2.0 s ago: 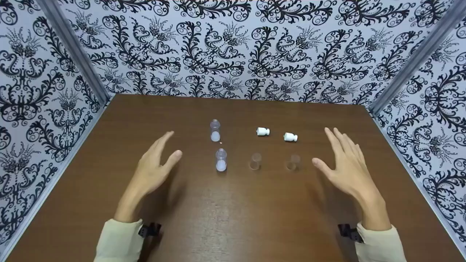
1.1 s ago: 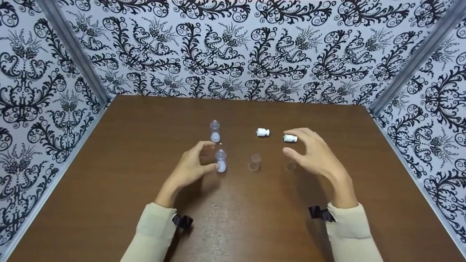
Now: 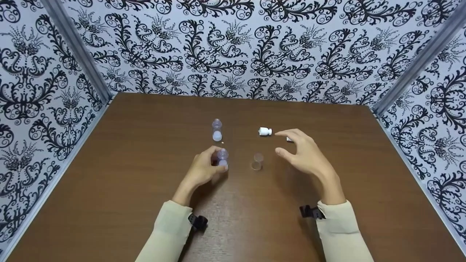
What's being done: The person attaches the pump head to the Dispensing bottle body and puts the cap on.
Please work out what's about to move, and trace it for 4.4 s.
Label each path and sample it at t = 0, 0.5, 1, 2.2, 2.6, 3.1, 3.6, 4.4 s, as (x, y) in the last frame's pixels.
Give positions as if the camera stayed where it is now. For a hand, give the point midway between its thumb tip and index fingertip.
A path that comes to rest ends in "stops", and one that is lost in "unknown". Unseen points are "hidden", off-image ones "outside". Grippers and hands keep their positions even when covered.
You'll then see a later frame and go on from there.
left hand: (227, 162) (229, 160) (231, 159) (237, 161) (237, 161) (236, 160) (233, 159) (229, 156)
right hand: (278, 144) (284, 137) (293, 134) (295, 135) (294, 138) (293, 141) (297, 137) (288, 134)

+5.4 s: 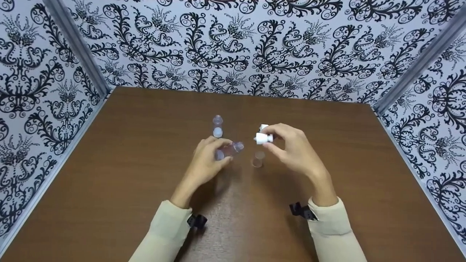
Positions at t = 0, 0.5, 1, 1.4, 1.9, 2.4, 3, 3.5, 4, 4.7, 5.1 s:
white pump head: (264, 138) (254, 143) (250, 146) stops
right hand: (264, 141) (254, 146) (249, 149) (247, 150) (247, 150) (247, 146) (249, 146) (246, 152) (245, 150) (245, 148) (248, 146)

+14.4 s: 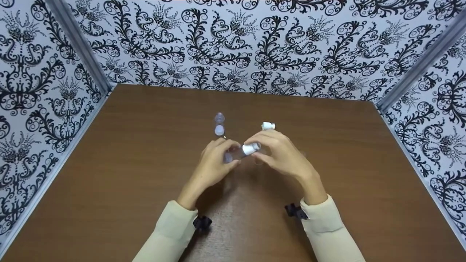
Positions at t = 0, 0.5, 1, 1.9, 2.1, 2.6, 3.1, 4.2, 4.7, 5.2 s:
clear plastic cap: (258, 161) (258, 161) (258, 161) (258, 161) (258, 161) (258, 161) (258, 161) (261, 156) (262, 154) (265, 149)
right hand: (251, 152) (250, 152) (250, 153) (252, 151) (256, 147) (260, 147) (259, 152) (261, 156) (263, 157) (264, 150)

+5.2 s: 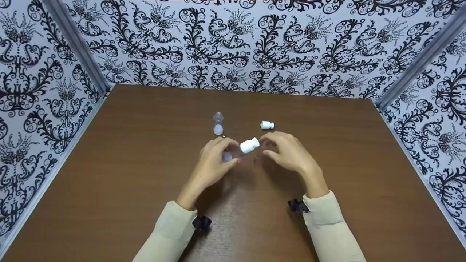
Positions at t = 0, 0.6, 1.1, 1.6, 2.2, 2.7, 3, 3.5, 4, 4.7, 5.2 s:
clear plastic cap: (264, 148) (268, 140) (270, 134) (267, 130) (265, 132) (263, 133) (262, 134) (259, 136) (258, 139) stops
right hand: (263, 149) (267, 142) (271, 134) (273, 130) (270, 131) (267, 132) (264, 134) (261, 136) (258, 140) (256, 142) (255, 144)

